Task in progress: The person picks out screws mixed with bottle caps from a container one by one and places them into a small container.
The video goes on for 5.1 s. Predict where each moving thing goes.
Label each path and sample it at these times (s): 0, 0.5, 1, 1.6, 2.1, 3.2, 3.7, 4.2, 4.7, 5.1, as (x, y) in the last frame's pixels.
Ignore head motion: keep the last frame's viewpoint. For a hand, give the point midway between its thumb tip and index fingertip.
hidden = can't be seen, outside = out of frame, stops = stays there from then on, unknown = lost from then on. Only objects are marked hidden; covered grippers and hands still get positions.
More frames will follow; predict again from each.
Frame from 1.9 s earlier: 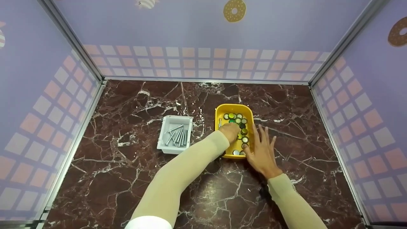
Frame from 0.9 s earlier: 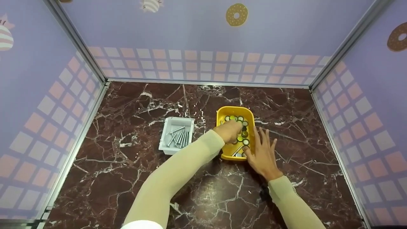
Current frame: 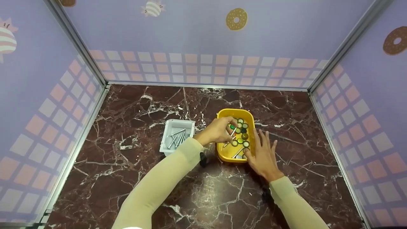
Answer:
long silver screw: (233, 132) (221, 130) (206, 128) (193, 128) (182, 127) hidden hidden hidden hidden hidden
left hand: (232, 132) (221, 129) (208, 125) (196, 123) (185, 123) (176, 124) (184, 120) (206, 118) (226, 124) (238, 133)

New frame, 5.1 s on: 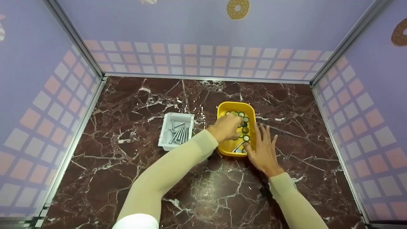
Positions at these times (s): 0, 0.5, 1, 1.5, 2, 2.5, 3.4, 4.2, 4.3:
long silver screw: (238, 147) hidden hidden hidden hidden hidden (231, 132) (212, 126) (208, 125)
left hand: (238, 127) (243, 138) (239, 139) (236, 139) (233, 140) (231, 135) (230, 128) (212, 120) (208, 120)

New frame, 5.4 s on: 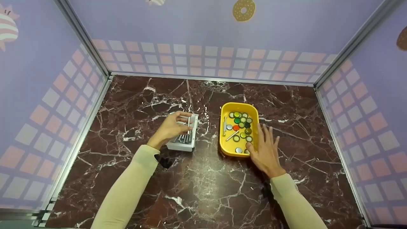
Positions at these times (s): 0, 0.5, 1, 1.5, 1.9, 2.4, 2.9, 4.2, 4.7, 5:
left hand: (190, 120) (180, 119) (178, 120) (178, 118) (187, 116) (208, 114) (224, 117) (235, 133) stops

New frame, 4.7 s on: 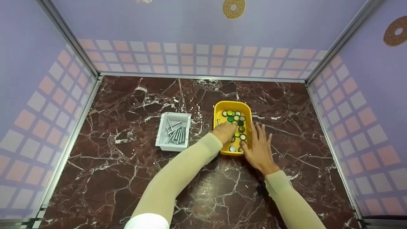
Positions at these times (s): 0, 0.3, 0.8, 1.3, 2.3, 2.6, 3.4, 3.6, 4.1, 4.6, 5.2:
long silver screw: hidden hidden (233, 128) (228, 130) (221, 129) (217, 127) (200, 124) (195, 123) (181, 123) (176, 122) hidden
left hand: (230, 132) (230, 132) (232, 128) (228, 126) (222, 123) (219, 121) (202, 117) (197, 117) (183, 117) (175, 119) (174, 117)

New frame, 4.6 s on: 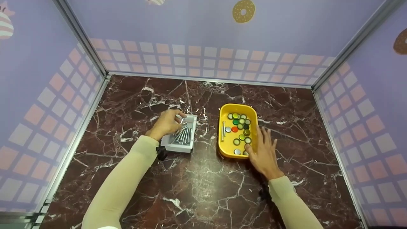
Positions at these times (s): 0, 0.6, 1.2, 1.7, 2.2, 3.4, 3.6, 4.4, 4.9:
long silver screw: (224, 130) (224, 130) (224, 130) hidden hidden hidden hidden hidden (235, 131)
left hand: (181, 119) (180, 118) (202, 114) (228, 116) (233, 121) (233, 129) (234, 129) (235, 135) (234, 131)

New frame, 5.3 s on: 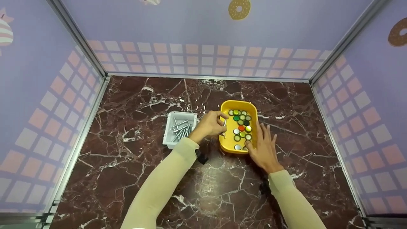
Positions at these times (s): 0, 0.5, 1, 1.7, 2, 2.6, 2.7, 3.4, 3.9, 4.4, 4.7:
long silver screw: (225, 126) (210, 122) (197, 124) (184, 125) (183, 125) (185, 126) (185, 126) hidden hidden hidden hidden
left hand: (225, 122) (210, 118) (199, 118) (186, 121) (183, 123) (180, 123) (180, 123) (184, 120) (197, 115) (211, 113) (218, 113)

